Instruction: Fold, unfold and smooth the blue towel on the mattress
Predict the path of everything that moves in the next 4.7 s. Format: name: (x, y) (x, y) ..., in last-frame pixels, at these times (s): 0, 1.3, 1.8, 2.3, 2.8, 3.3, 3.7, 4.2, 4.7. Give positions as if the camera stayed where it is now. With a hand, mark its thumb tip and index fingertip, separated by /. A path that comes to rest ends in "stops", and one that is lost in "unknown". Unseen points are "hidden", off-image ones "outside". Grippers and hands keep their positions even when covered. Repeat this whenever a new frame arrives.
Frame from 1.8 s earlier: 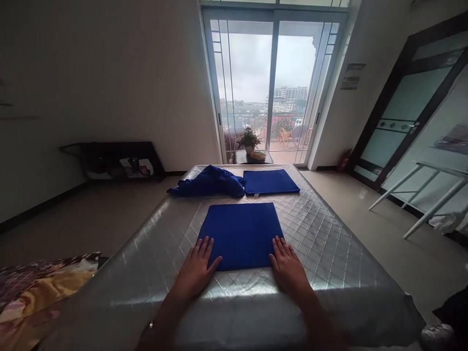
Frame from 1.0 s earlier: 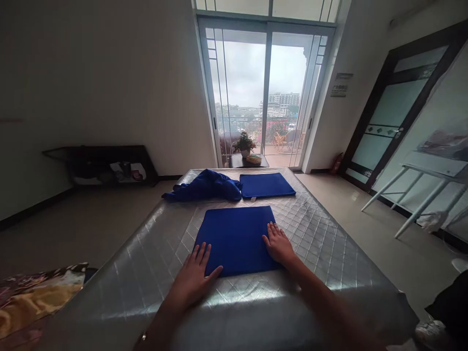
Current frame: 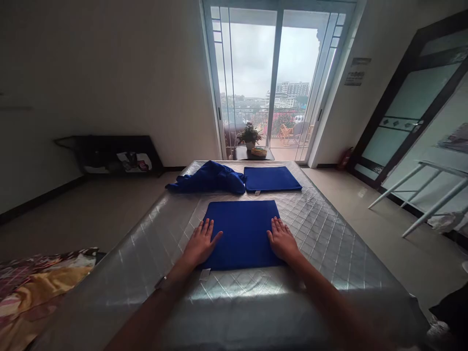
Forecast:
left hand: (221, 233)/(212, 221) (275, 221)/(270, 212) (226, 216)/(217, 209) (224, 217)/(212, 209) (243, 217)/(236, 208) (263, 209)/(258, 203) (226, 207)/(218, 201) stops
right hand: (269, 232)/(273, 220) (268, 219)/(268, 209) (266, 217)/(269, 208) (263, 208)/(266, 200) stops

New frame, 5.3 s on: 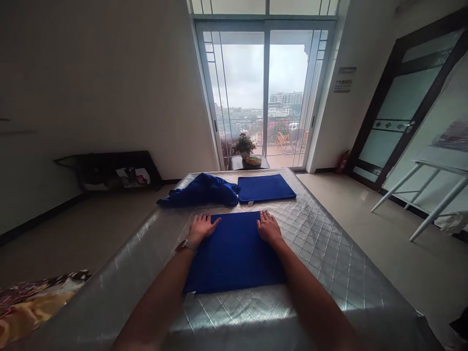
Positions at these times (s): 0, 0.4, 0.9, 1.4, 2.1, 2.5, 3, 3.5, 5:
left hand: (222, 219)/(214, 214) (269, 222)/(271, 217) (218, 222)/(212, 216) (214, 222)/(207, 216) (218, 221)/(209, 212) (258, 235)/(252, 225) (208, 243)/(201, 233) (209, 244)/(199, 231) (211, 267)/(203, 250)

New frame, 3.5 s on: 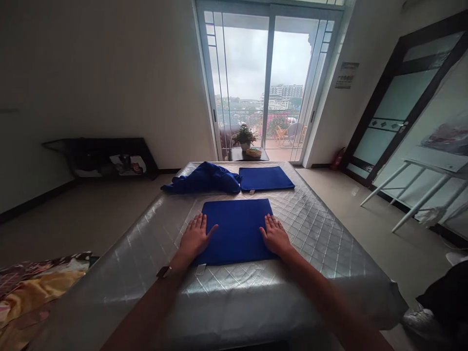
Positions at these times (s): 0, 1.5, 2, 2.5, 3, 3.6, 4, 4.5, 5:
left hand: (215, 226)/(204, 216) (218, 245)/(209, 232) (264, 253)/(262, 235) (212, 258)/(210, 243) (213, 258)/(212, 241) (239, 247)/(237, 233) (261, 234)/(257, 222) (218, 240)/(213, 225) (219, 241)/(212, 226)
right hand: (261, 227)/(265, 217) (264, 245)/(267, 232) (265, 246)/(267, 232) (265, 246)/(267, 232) (262, 238)/(262, 226) (263, 228)/(266, 217) (264, 229)/(266, 218) (264, 229)/(266, 218) (259, 214)/(263, 206)

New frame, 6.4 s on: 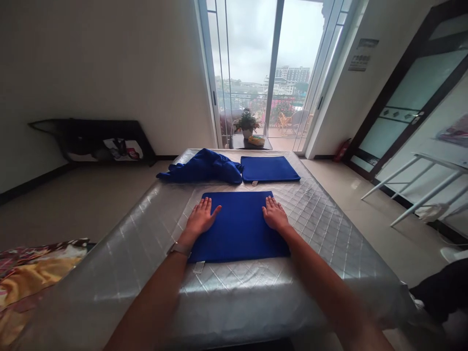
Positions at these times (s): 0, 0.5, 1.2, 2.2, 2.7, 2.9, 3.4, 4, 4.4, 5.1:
left hand: (218, 206)/(209, 199) (220, 208)/(211, 199) (271, 204)/(266, 197) (222, 198)/(211, 193) (241, 197)/(232, 190) (270, 204)/(262, 198) (220, 213)/(211, 203) (220, 214)/(210, 202) (277, 232)/(270, 217) (213, 245)/(206, 228)
right hand: (264, 207)/(267, 198) (261, 200)/(265, 191) (264, 202)/(265, 192) (264, 203)/(266, 193) (263, 207)/(267, 198) (265, 209)/(266, 199) (264, 207)/(267, 198) (267, 232)/(270, 218) (270, 234)/(270, 219) (269, 240)/(271, 225)

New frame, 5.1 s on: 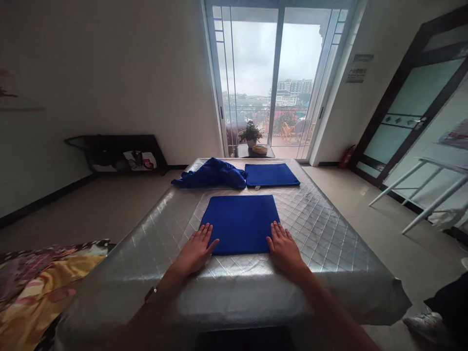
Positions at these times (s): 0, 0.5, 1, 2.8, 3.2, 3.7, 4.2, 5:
folded blue towel: (241, 223) (241, 223) (241, 223) (240, 220) (242, 222) (244, 216) (269, 230) (280, 234)
left hand: (218, 241)/(212, 227) (265, 247)/(264, 229) (213, 262)/(218, 245) (197, 249)/(205, 249) (192, 252)/(200, 248) (184, 233)/(187, 229) (203, 198)/(211, 188) (200, 203)/(209, 192)
right hand: (268, 238)/(270, 224) (266, 245)/(270, 230) (267, 246)/(269, 232) (272, 227)/(270, 232) (281, 242)/(282, 250) (300, 219)/(289, 217) (334, 199)/(323, 200) (356, 211)/(344, 200)

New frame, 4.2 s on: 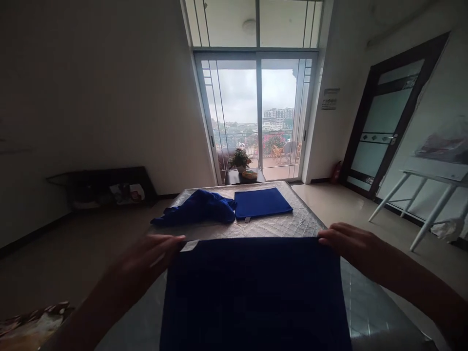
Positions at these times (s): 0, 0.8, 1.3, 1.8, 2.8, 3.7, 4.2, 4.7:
folded blue towel: (254, 297) (264, 314) (263, 234) (262, 208) (261, 202) (266, 202) stops
left hand: (170, 258)/(182, 242) (160, 272)/(172, 256) unknown
right hand: (327, 248)/(315, 246) (356, 273)/(338, 255) unknown

